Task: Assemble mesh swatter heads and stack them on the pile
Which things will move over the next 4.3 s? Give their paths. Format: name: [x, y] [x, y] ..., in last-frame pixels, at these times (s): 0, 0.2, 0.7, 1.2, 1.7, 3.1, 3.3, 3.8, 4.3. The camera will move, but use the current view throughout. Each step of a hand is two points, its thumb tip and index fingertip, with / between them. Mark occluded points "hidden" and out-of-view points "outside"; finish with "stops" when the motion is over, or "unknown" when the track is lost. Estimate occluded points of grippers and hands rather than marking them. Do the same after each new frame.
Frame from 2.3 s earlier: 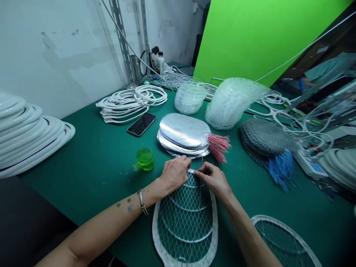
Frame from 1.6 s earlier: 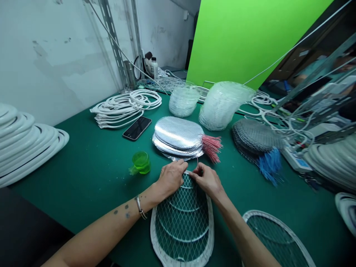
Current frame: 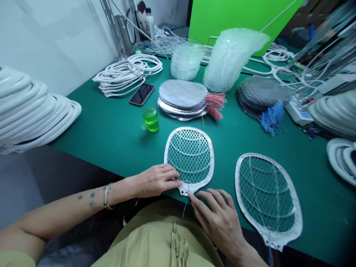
white swatter frame half with mesh: [189, 158] [189, 158] [190, 159] [206, 165] [212, 170] stops
fine silver mesh with red wire: [183, 93] [183, 93] [183, 93] [183, 93] [182, 91] [218, 144] [209, 170] stops
left hand: [172, 184]/[183, 186] [174, 192]/[186, 187] [174, 176]/[184, 161] [194, 109]/[193, 105] [190, 97]/[185, 91] [200, 153]/[220, 154] [192, 180]/[212, 181] [190, 177]/[208, 176] [204, 161]/[212, 152]
right hand: [196, 203]/[188, 194] [195, 204]/[189, 189] [194, 201]/[186, 185] [219, 157]/[212, 156] [206, 90]/[211, 90] [231, 158]/[226, 152] [221, 188]/[216, 180] [216, 184]/[214, 180] [214, 182]/[213, 181]

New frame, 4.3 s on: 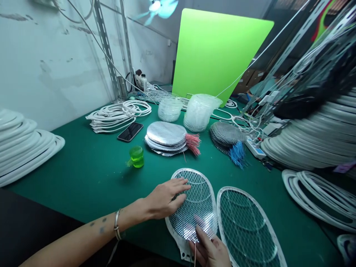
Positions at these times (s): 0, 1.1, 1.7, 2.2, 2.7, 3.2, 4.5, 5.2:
fine silver mesh with red wire: [192, 207] [191, 204] [191, 200] [192, 204] [190, 202] [191, 201] [190, 199] [189, 199]
left hand: [185, 199]/[192, 188] [196, 199]/[194, 180] outside/[202, 260] [184, 194]/[186, 178] [185, 192]/[187, 177] [194, 195]/[193, 177] [181, 200]/[191, 186] outside
right hand: [196, 223]/[197, 222] [201, 226]/[201, 205] [186, 228]/[182, 199] [186, 227]/[188, 195] [193, 205]/[202, 184] [200, 185]/[206, 169] [182, 221]/[183, 196] [183, 239]/[182, 197]

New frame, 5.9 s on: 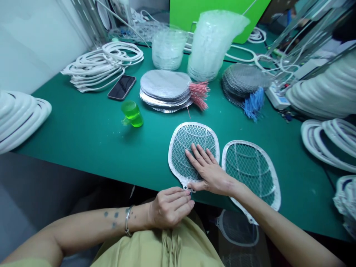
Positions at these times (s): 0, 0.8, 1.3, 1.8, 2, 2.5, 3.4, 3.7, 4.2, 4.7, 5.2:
white swatter frame half with mesh: [251, 175] [251, 175] [273, 178] [227, 165] [201, 159] [195, 155] stops
left hand: [187, 207]/[196, 207] [193, 156]/[199, 140] [193, 155]/[200, 142] [191, 138]/[194, 137] [180, 135]/[180, 136] [177, 138]/[175, 138] [174, 138]/[171, 143] [173, 138]/[170, 144] [172, 140]/[170, 145] [171, 140]/[169, 146] [171, 140]/[169, 141]
right hand: [187, 183]/[186, 151] [258, 187]/[284, 182] [290, 191]/[299, 174] [225, 189]/[248, 162] [234, 159]/[234, 151] [222, 158]/[222, 154] [221, 158]/[220, 163] [221, 160]/[220, 162] [222, 161]/[220, 163] [221, 162]/[219, 161] [219, 163]/[220, 151]

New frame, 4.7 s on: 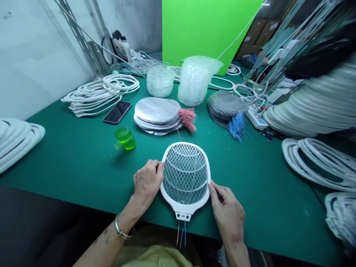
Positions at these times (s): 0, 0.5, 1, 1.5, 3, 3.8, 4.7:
small green bottle: [125, 139] [125, 139] [125, 139] [125, 139] [183, 129] [209, 142] [197, 207]
left hand: [162, 163]/[161, 168] [162, 162]/[161, 163] [168, 197]/[171, 155] [150, 153]/[141, 130] [193, 139]/[189, 122] [221, 153]/[215, 132] [207, 223]/[214, 196]
right hand: [212, 184]/[211, 183] [210, 185]/[210, 173] [192, 205]/[203, 169] [191, 205]/[201, 169] [190, 209]/[200, 170] [197, 200]/[200, 169] [211, 182]/[199, 175]

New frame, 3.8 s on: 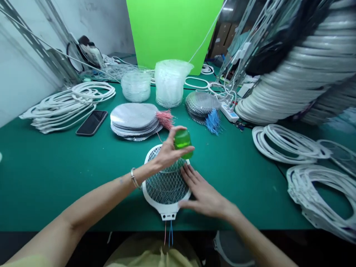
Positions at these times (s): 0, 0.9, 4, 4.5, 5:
small green bottle: [183, 142] [179, 208] [99, 151] stops
empty white swatter frame: hidden hidden [92, 94] [119, 111] [172, 176]
empty white swatter frame: hidden hidden [87, 94] [103, 112] [176, 200]
left hand: [193, 151]/[187, 132] [186, 220]/[190, 193] [98, 92]/[96, 87] [61, 123]/[77, 118] [180, 185]/[186, 171]
right hand: [179, 199]/[181, 169] [192, 179]/[181, 174] unknown

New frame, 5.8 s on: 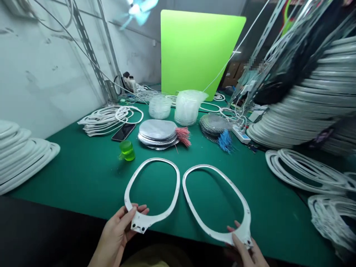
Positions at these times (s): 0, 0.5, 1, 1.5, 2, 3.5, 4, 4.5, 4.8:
small green bottle: [127, 151] [127, 151] [126, 149] [114, 146] stops
empty white swatter frame: [152, 192] [151, 191] [151, 191] [151, 191] [143, 189] hidden hidden [145, 161] [145, 161]
empty white swatter frame: [217, 204] [207, 210] [205, 204] [204, 199] [193, 197] [190, 186] stops
coarse wire mesh with blue wire: [215, 122] [215, 122] [215, 122] [215, 122] [215, 122] [215, 121] [216, 120] [230, 99] [199, 150]
left hand: [140, 204]/[141, 203] [161, 214]/[164, 190] [134, 154]/[121, 143] [135, 168]/[122, 149] [138, 195]/[134, 170] unknown
right hand: [237, 227]/[234, 222] [202, 241]/[213, 207] unknown

